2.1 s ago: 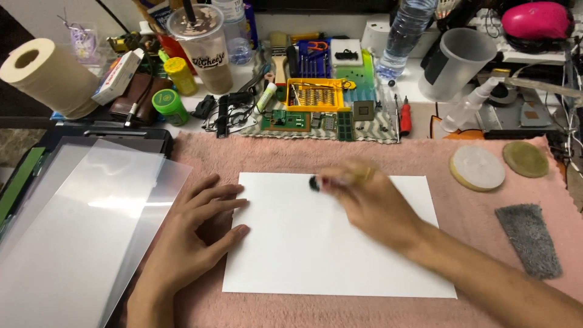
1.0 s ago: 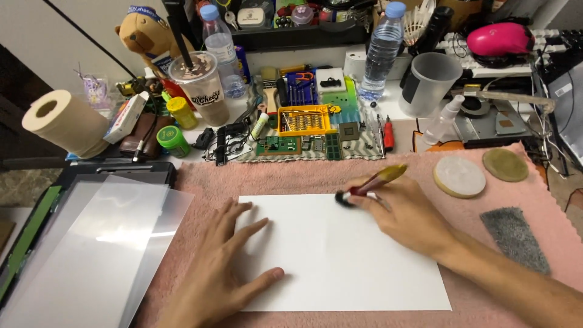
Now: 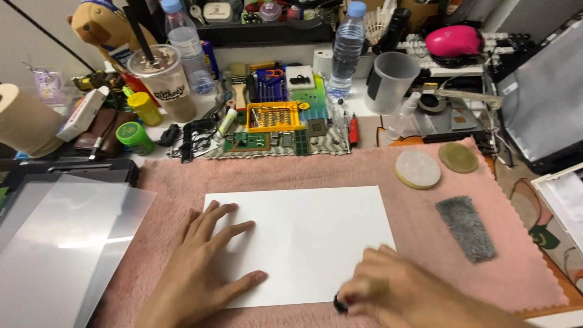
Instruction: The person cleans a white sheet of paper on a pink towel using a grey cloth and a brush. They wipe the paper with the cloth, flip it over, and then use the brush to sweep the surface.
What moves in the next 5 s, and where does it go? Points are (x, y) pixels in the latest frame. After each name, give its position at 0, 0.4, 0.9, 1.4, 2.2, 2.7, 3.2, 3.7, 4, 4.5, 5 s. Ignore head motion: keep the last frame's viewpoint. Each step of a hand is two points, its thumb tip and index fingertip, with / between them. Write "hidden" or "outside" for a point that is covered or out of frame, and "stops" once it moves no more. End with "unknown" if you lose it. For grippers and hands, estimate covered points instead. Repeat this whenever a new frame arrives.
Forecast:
red and yellow handled brush: (361, 292) (353, 240) (382, 232) (406, 218) (383, 174) (271, 164) (226, 165) (223, 173) (228, 176) (226, 175) (233, 169)
left hand: (262, 276)/(252, 226) (263, 277)/(254, 225) (262, 279)/(253, 227) (263, 281)/(252, 225) (243, 251)/(230, 217) (215, 245)/(198, 225) (201, 232)/(192, 216) (182, 226)/(186, 215) (190, 227)/(188, 223) (193, 225)/(192, 224) (198, 230)/(199, 228)
right hand: (351, 295)/(337, 291) (347, 248)/(336, 241) (365, 238)/(357, 234) (392, 223)/(370, 217) (341, 202)/(340, 194) (240, 192)/(248, 193) (208, 196)/(218, 203) (201, 200)/(206, 203) (202, 202)/(203, 206) (205, 202)/(202, 200) (221, 205)/(229, 204)

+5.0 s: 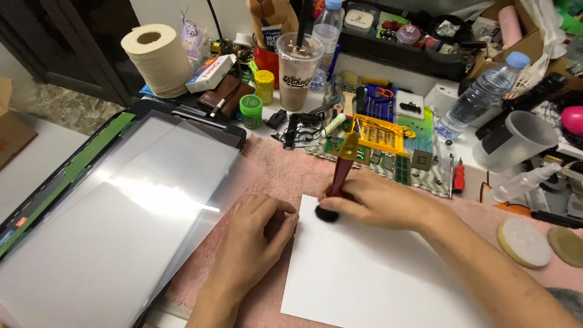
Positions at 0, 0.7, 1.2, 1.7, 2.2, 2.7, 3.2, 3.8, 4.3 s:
red and yellow handled brush: (341, 173) (355, 178) (353, 189) (379, 184) (376, 189) (395, 197) (404, 200) (433, 199) (433, 221)
left hand: (294, 219)/(294, 217) (293, 221)/(292, 220) (297, 223)/(293, 222) (298, 226)/(293, 224) (298, 225)/(294, 224) (297, 226)/(294, 224) (316, 207)/(324, 205) (325, 190)/(322, 195) (324, 193)/(326, 189)
right hand: (321, 203)/(319, 205) (340, 203)/(337, 206) (340, 209)/(337, 214) (362, 209)/(360, 216) (361, 211)/(357, 217) (379, 221)/(375, 228) (385, 216)/(378, 222) (409, 217)/(410, 234) (421, 230)/(413, 242)

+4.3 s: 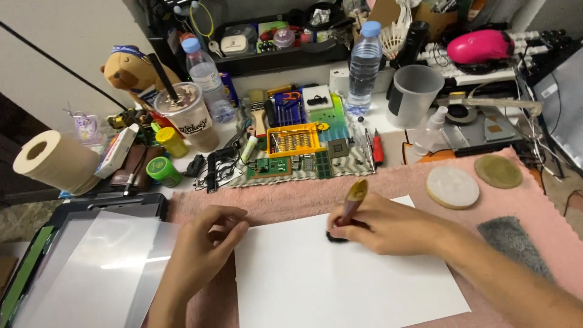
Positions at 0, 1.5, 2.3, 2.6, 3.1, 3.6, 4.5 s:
red and yellow handled brush: (348, 211) (409, 174) (427, 216) (423, 217) (421, 213) (371, 224) (329, 216)
left hand: (245, 226)/(248, 219) (231, 217)/(238, 213) (238, 224)/(241, 214) (239, 224)/(243, 213) stops
right hand: (338, 225)/(340, 237) (390, 204)/(385, 209) (410, 233)/(400, 238) (406, 235)/(397, 238) (398, 237)/(396, 243) (357, 239)/(351, 244) (314, 239)/(319, 246)

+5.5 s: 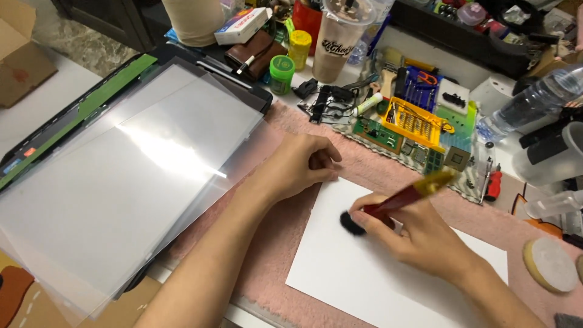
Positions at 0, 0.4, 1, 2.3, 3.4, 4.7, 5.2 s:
red and yellow handled brush: (396, 201) (368, 184) (347, 202) (422, 244) (514, 276) (577, 317) outside
right hand: (359, 214)/(353, 218) (338, 209)/(337, 213) (324, 220)/(327, 220) (386, 252)/(372, 246) (470, 276)/(457, 270) (514, 310)/(506, 318) outside

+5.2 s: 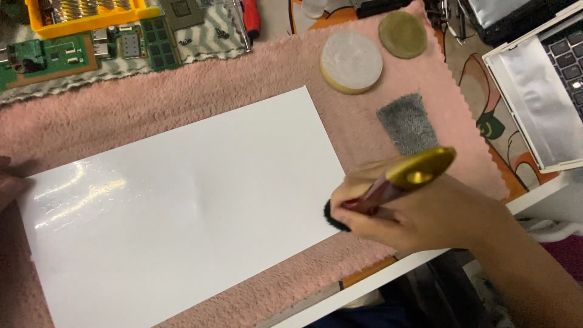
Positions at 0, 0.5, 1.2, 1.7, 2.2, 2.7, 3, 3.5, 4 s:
red and yellow handled brush: (383, 192) (376, 193) (341, 207) (318, 196) (291, 235) (236, 214) (192, 235) (154, 248) outside
right hand: (337, 219)/(365, 228) (317, 200)/(309, 205) (295, 242)/(305, 245) (270, 214)/(278, 218) (249, 276)/(273, 277) (197, 248)/(199, 235) (166, 279)/(184, 275) (116, 294)/(107, 287) outside

